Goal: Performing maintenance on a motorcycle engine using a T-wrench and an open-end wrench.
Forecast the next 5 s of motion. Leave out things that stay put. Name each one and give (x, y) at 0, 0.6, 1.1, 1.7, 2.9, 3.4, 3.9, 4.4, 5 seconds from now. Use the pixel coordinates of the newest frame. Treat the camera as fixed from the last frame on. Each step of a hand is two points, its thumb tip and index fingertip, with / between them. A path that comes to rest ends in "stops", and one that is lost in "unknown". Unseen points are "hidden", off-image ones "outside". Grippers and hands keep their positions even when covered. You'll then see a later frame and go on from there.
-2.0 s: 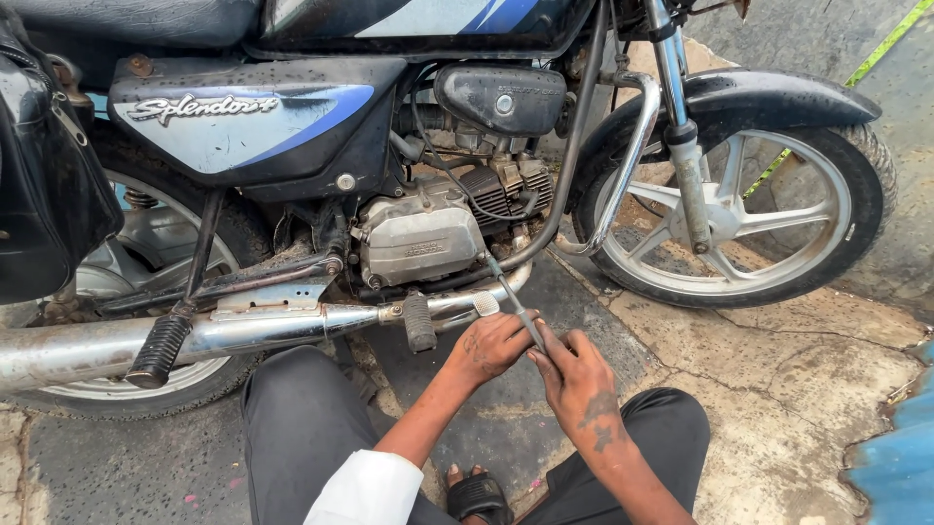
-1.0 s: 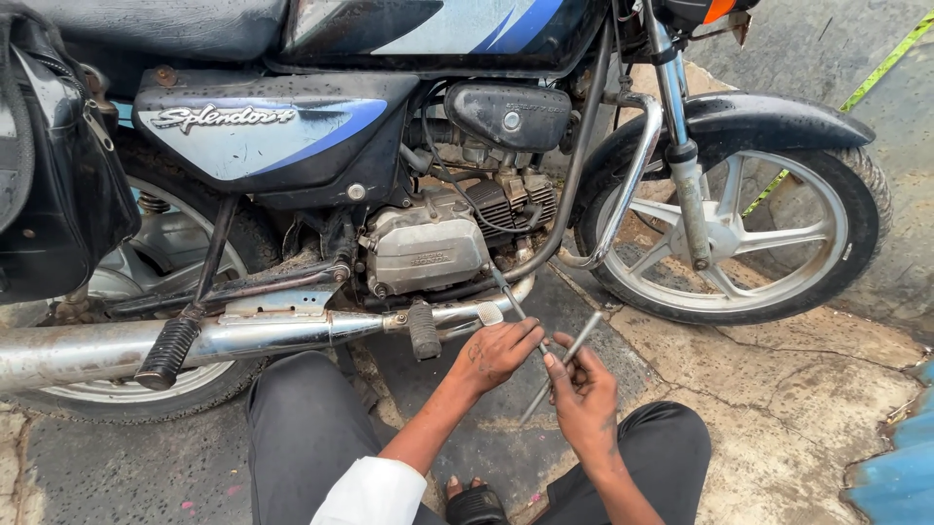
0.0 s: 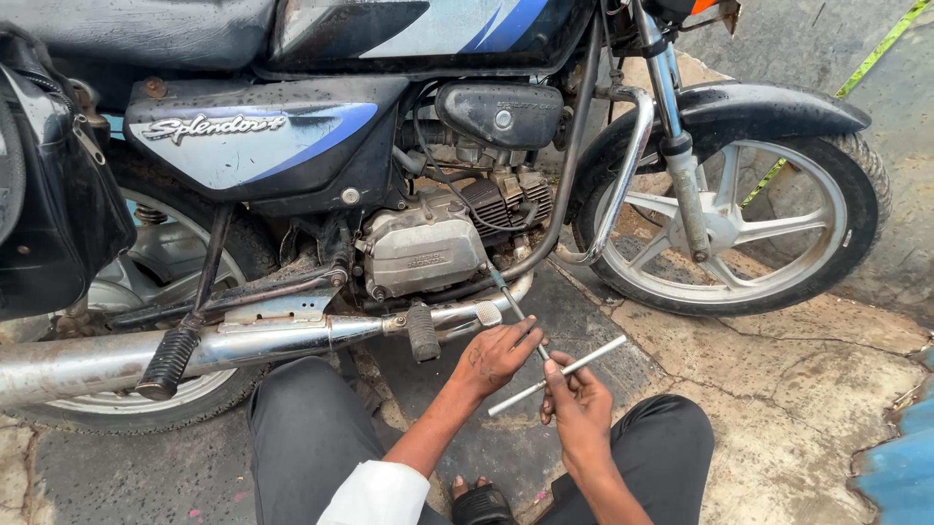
right hand: (551, 368)/(548, 357) (542, 382)/(534, 351) (564, 366)/(564, 355) (545, 376)/(537, 351) (554, 364)/(552, 349) (542, 376)/(543, 352) (554, 368)/(542, 373) (535, 370)/(542, 347) (568, 347)/(538, 363)

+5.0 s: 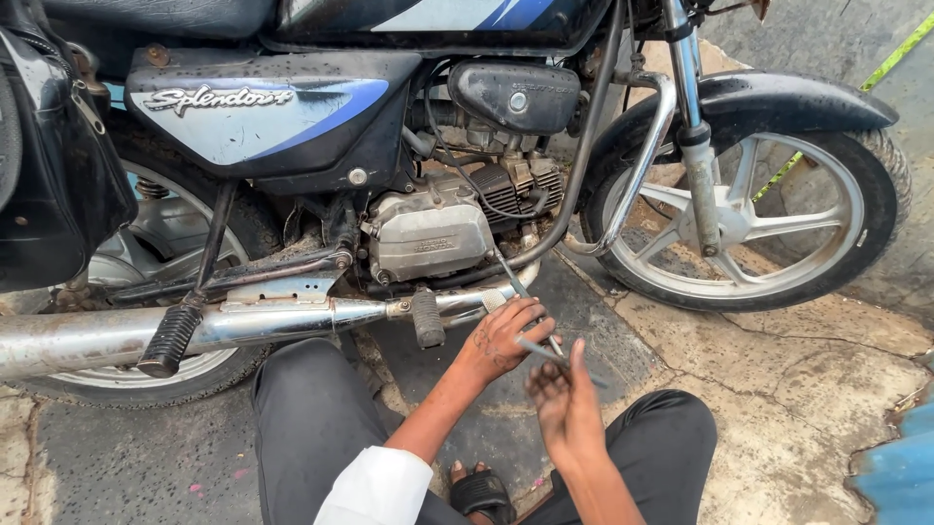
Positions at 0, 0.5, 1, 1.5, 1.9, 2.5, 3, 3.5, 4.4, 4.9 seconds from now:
left hand: (541, 335)/(546, 321) (523, 330)/(542, 315) (524, 333)/(538, 314) (524, 330)/(534, 312) (521, 326)/(528, 308) (535, 320)/(552, 333) stops
right hand: (578, 342)/(546, 358) (568, 322)/(551, 331) (539, 349)/(537, 334) (537, 390)/(527, 394) (549, 338)/(539, 338) (554, 345)/(558, 331) (531, 395)/(560, 361) (571, 332)/(550, 335) (545, 360)/(560, 324) (571, 340)/(555, 352)

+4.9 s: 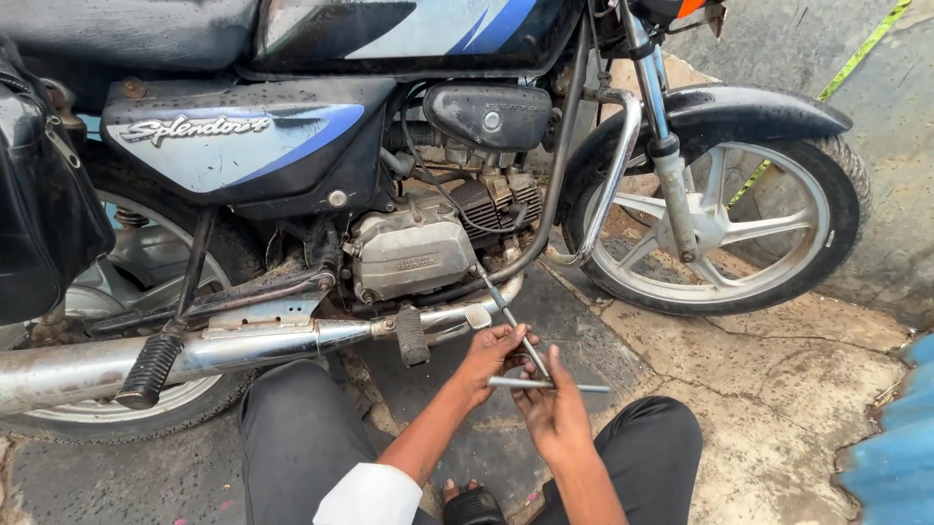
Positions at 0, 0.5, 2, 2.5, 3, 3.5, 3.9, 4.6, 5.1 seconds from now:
left hand: (524, 330)/(530, 340) (522, 327)/(530, 335) (522, 332)/(526, 342) (524, 334)/(528, 344) (522, 326)/(529, 337) (520, 328)/(526, 328) (520, 329)/(487, 301) (526, 333)/(528, 329) (518, 327)/(524, 322)
right hand: (555, 349)/(540, 362) (523, 351)/(533, 346) (513, 359)/(518, 355) (513, 391)/(540, 342) (539, 345)/(527, 335) (527, 364)/(528, 346) (532, 366)/(526, 343) (551, 372)/(537, 337) (544, 359)/(535, 363)

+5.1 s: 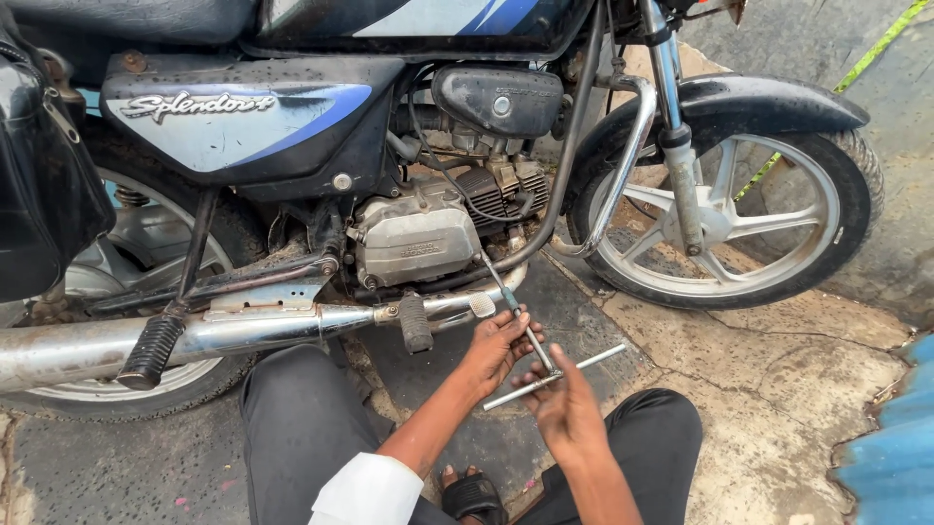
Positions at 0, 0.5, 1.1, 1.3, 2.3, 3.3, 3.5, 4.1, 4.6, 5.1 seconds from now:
right hand: (550, 349)/(540, 352) (518, 363)/(533, 370) (542, 383)/(548, 378) (563, 341)/(546, 354) (537, 362)/(525, 324) (532, 336)/(533, 336) (520, 347)/(530, 342) (551, 410)/(557, 400) (521, 347)/(538, 323) (521, 355)/(534, 331)

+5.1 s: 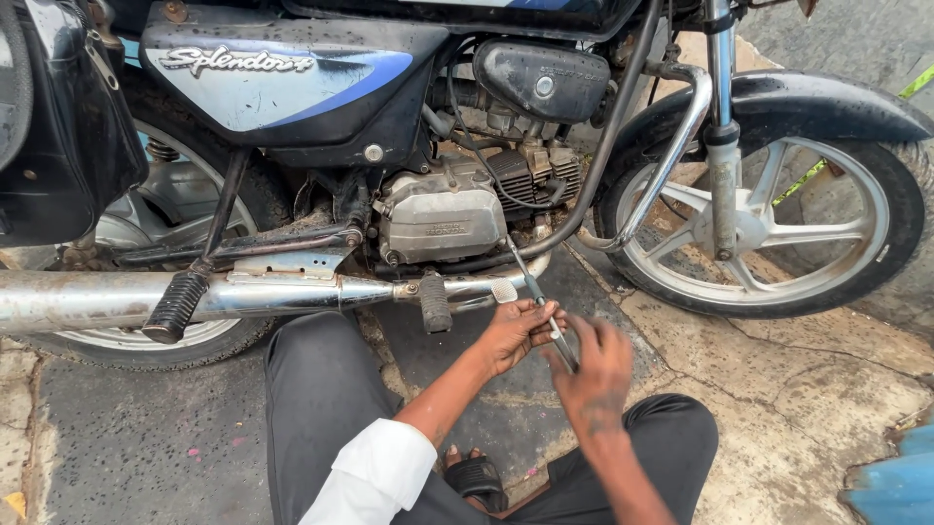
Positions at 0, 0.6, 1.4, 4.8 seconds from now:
metal T-handle socket wrench: (558, 334) (560, 348) (545, 358) hidden
left hand: (551, 309)/(557, 309) (548, 303)/(556, 307) (545, 331)/(548, 338) (279, 140)/(296, 144)
right hand: (550, 346)/(566, 323) (592, 330)/(573, 339) (516, 410)/(537, 387) unknown

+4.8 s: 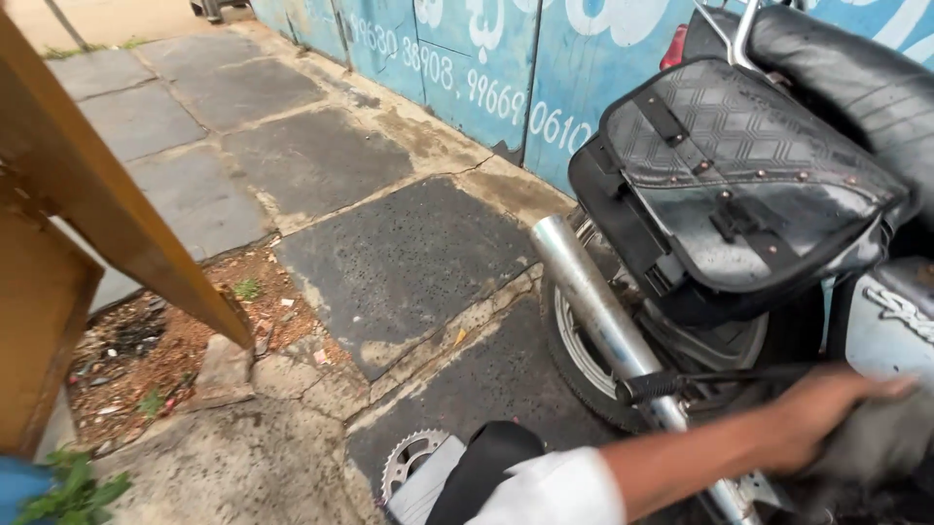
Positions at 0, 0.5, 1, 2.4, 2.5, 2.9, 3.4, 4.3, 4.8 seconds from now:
grey striped cloth rag: (880, 435) (676, 494) hidden outside outside outside outside outside outside
left hand: (883, 388)/(893, 405) (656, 445)/(689, 459) unknown

